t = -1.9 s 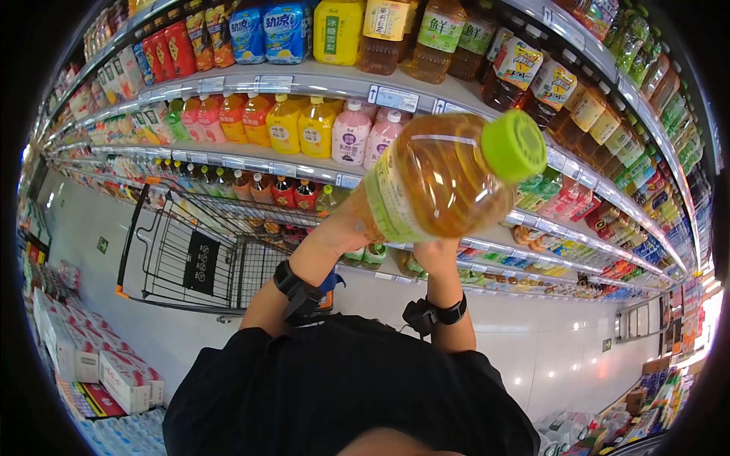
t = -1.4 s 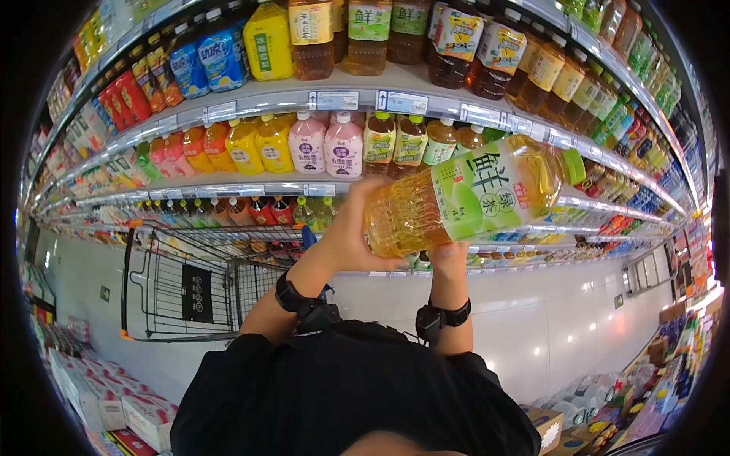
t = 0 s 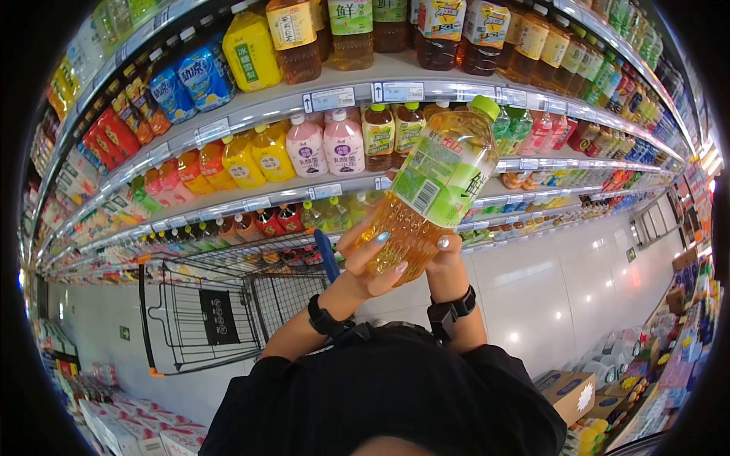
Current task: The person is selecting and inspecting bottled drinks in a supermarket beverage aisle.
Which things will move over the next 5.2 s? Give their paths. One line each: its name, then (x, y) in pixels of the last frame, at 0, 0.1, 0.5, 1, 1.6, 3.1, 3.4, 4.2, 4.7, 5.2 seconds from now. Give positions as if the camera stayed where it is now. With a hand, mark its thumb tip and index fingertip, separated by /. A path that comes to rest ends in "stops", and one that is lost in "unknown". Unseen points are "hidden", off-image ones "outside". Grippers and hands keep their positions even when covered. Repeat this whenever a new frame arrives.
large green tea bottle with green cap: (431, 192) (431, 190) (406, 193) (375, 175) (443, 114) (398, 25) (395, 23) (395, 19) stops
left hand: (419, 249)/(399, 266) (416, 253)/(391, 265) (376, 247)/(310, 206) (357, 251)/(321, 200) (413, 172)/(385, 124) (388, 67)/(373, 36) (388, 66)/(376, 40) (387, 66)/(388, 51) (376, 44)/(351, 7) (374, 45)/(329, 11)
right hand: (437, 241)/(405, 192) (430, 243)/(402, 193) (355, 261)/(384, 185) (358, 222)/(388, 172) (407, 149)/(414, 113) (389, 53)/(422, 28) (391, 54)/(422, 30) (399, 52)/(407, 48) (396, 55)/(405, 48) (390, 57)/(384, 38)

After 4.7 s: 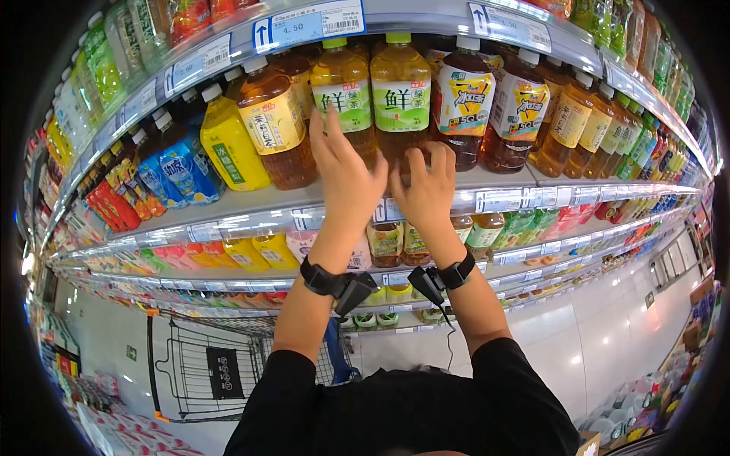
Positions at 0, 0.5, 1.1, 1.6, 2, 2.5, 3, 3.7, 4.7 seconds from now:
wire shopping cart: (237, 370) (237, 370) (237, 370) (237, 370) (237, 370) (237, 370) (244, 374) (258, 372) (269, 381)
left hand: (375, 154)/(334, 109) (374, 147)/(312, 106) (373, 156)/(307, 115) (376, 153)/(308, 117) (368, 151)/(309, 119) (367, 200)/(336, 160) (328, 369)/(311, 360) (321, 394)/(324, 394) (359, 414)/(352, 415)
right hand: (401, 166)/(413, 156) (393, 171)/(385, 146) (386, 170)/(379, 143) (394, 172)/(375, 151) (396, 173)/(373, 153) (383, 199)/(374, 191) (315, 346)/(303, 336) (325, 358)/(325, 352) (358, 393)/(355, 383)

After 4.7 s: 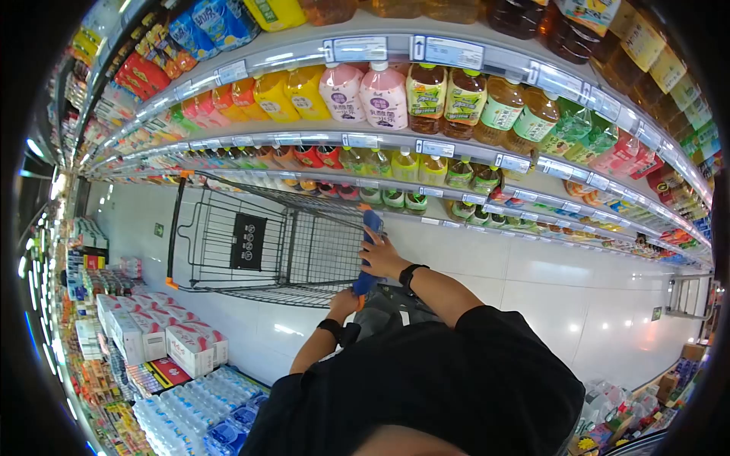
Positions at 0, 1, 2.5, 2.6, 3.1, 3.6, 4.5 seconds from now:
wire shopping cart: (279, 245) (328, 275) (439, 289) (444, 288) (445, 277) (442, 266) (438, 250)
left hand: (358, 294)/(352, 294) (409, 345)/(395, 325) (523, 361)/(500, 339) (529, 357)/(509, 334) (545, 347)/(526, 327) (544, 339)/(535, 326) (511, 290)/(502, 290)
right hand: (362, 268)/(362, 256) (435, 305)/(440, 283) (541, 346)/(533, 330) (542, 339)/(538, 325) (549, 317)/(546, 312) (548, 296)/(548, 293) (566, 279)/(555, 276)

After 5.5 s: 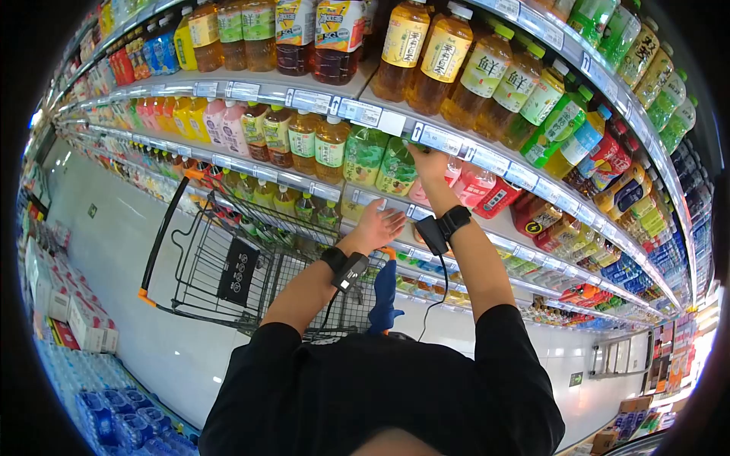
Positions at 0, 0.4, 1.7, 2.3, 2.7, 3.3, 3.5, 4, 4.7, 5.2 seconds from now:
wire shopping cart: (271, 271) (271, 271) (271, 271) (271, 271) (271, 271) (271, 271) (271, 271) (271, 271) (262, 280) (285, 293)
green patterned drink bottle: (398, 168) (391, 189) (334, 310) (343, 345) (282, 301) (265, 303) (266, 307) (264, 307) (273, 314) (273, 314)
left hand: (380, 198)/(397, 209) (370, 187)/(397, 189) (324, 302)/(343, 303) (332, 341)/(346, 343) (264, 296)/(279, 301) (244, 287)/(253, 296) (250, 294)/(258, 304) (253, 304)/(256, 306) (281, 353)/(266, 341) (295, 357)/(277, 348)
right hand: (407, 146)/(419, 136) (392, 209)/(398, 192) (343, 363)/(335, 349) (339, 393)/(340, 382) (264, 336)/(263, 327) (256, 294)/(256, 297) (254, 304)/(252, 308) (253, 313)/(258, 313) (300, 352)/(313, 351) (334, 359)/(343, 355)

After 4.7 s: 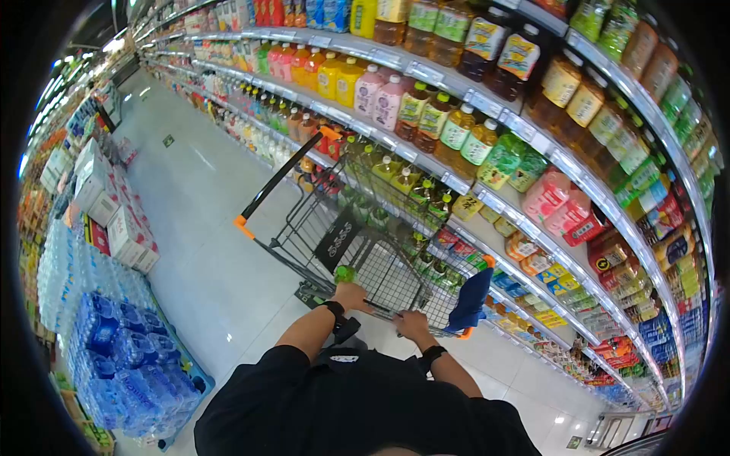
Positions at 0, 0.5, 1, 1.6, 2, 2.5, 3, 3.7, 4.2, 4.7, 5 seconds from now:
wire shopping cart: (367, 245) (382, 264) (389, 264) (382, 254) stops
green patterned drink bottle: (501, 161) (501, 161) (501, 161) (501, 161) (499, 168) (499, 161) (497, 189) (434, 328) (435, 341) (423, 283) (399, 275)
left hand: (372, 314)/(357, 300) (383, 322)/(364, 311) (394, 324)/(381, 320) (432, 212)/(451, 222) (468, 199)/(486, 207) (475, 178)/(492, 187) (484, 174)/(506, 180) (432, 312)/(443, 318) (428, 326)/(439, 331) (414, 269)/(429, 275) (393, 269)/(402, 277)
right hand: (392, 317)/(401, 321) (418, 334)/(425, 334) (430, 332)/(435, 328) (516, 158)/(530, 154) (512, 144)/(521, 139) (505, 153)/(515, 146) (485, 213)/(486, 192) (452, 352)/(471, 339) (454, 365)/(465, 365) (432, 292)/(443, 288) (396, 273)/(405, 267)

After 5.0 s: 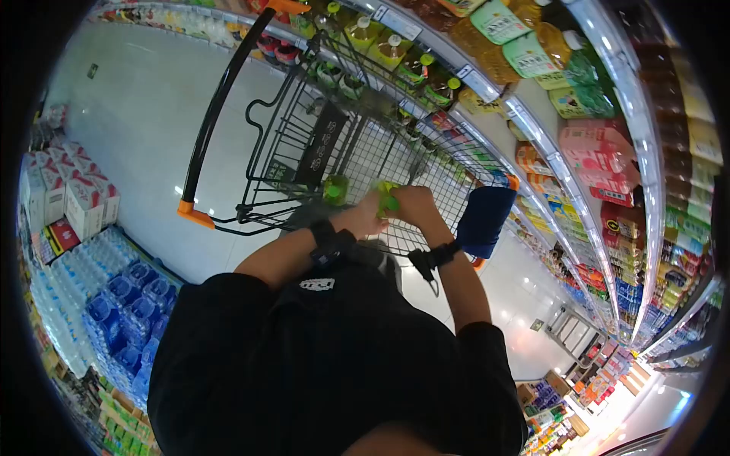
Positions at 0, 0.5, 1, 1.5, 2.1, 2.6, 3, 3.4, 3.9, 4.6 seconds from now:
green patterned drink bottle: (388, 201) (359, 195) (356, 192) (364, 201) hidden hidden hidden hidden hidden hidden
left hand: (379, 190)/(391, 198) (363, 199)/(361, 197) (359, 195)/(359, 203) (368, 195)/(358, 192) (502, 413)/(521, 405) (520, 417)/(533, 416) (547, 416)/(559, 421) (553, 415)/(563, 424) (547, 415)/(555, 423) (544, 421)/(556, 426)
right hand: (385, 214)/(396, 199) (356, 211)/(366, 201) (355, 208)/(361, 202) (400, 216)/(405, 210) (504, 395)/(513, 395) (510, 410)/(520, 408) (559, 417)/(577, 404) (558, 417)/(583, 405) (553, 423)/(576, 404) (553, 425)/(584, 411)

